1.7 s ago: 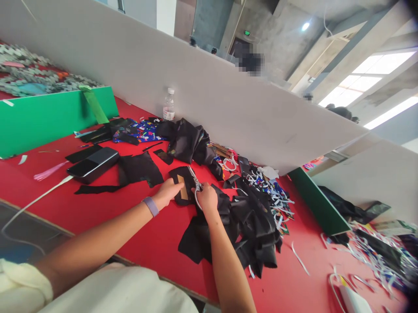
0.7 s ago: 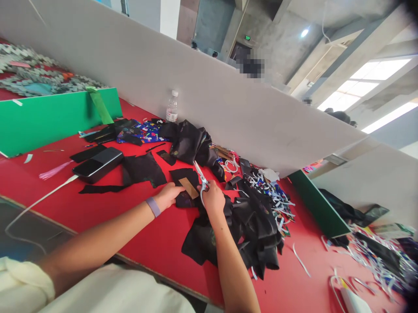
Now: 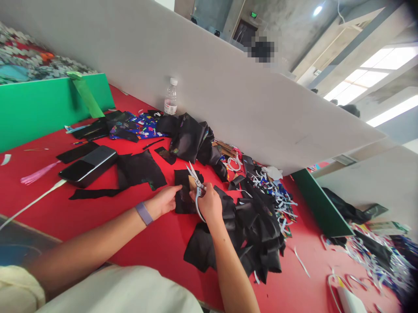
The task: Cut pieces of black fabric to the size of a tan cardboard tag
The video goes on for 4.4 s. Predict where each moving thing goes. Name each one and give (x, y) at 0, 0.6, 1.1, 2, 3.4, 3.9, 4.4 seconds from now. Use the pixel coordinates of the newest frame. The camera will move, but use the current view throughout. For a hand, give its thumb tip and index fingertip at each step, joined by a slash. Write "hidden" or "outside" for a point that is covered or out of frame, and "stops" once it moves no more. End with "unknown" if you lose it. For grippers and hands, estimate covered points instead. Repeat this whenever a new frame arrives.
white-handled scissors: (198, 185) (200, 187) (189, 191) (220, 232) (211, 219) (212, 215) (211, 215)
tan cardboard tag: (193, 183) (195, 185) (191, 187) (183, 190) (173, 193) stops
black fabric piece: (185, 190) (185, 191) (187, 185) (181, 182) (169, 182) stops
left hand: (186, 186)/(188, 188) (184, 187)/(189, 189) (188, 189)/(189, 189) (187, 190)/(188, 185) (177, 194)/(176, 188) stops
right hand: (192, 194)/(200, 187) (196, 195)/(204, 188) (186, 200)/(194, 192) (219, 225)/(211, 237) (212, 204)/(205, 230) (212, 200)/(206, 226) (212, 200)/(206, 226)

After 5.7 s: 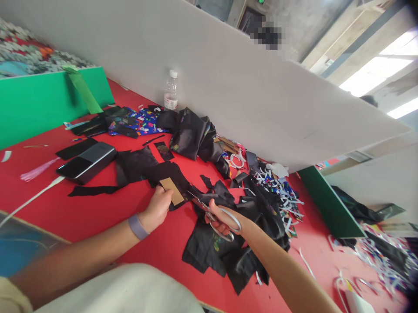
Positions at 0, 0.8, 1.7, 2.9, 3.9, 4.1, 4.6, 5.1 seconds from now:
tan cardboard tag: (172, 190) (172, 188) (169, 190) (168, 190) (167, 188) (167, 189) (167, 189) (164, 186)
left hand: (177, 192)/(174, 185) (183, 192)/(181, 188) (180, 194)/(180, 188) (181, 195)/(180, 190) (179, 194)/(180, 189) (179, 194)/(180, 190) (180, 194)/(182, 189) (176, 192)/(177, 188)
right hand: (211, 198)/(207, 223) (212, 197)/(206, 223) (214, 196)/(209, 222) (216, 197)/(209, 222) (213, 198)/(206, 223) (212, 196)/(205, 222) (209, 196)/(206, 221) (208, 217)/(214, 227)

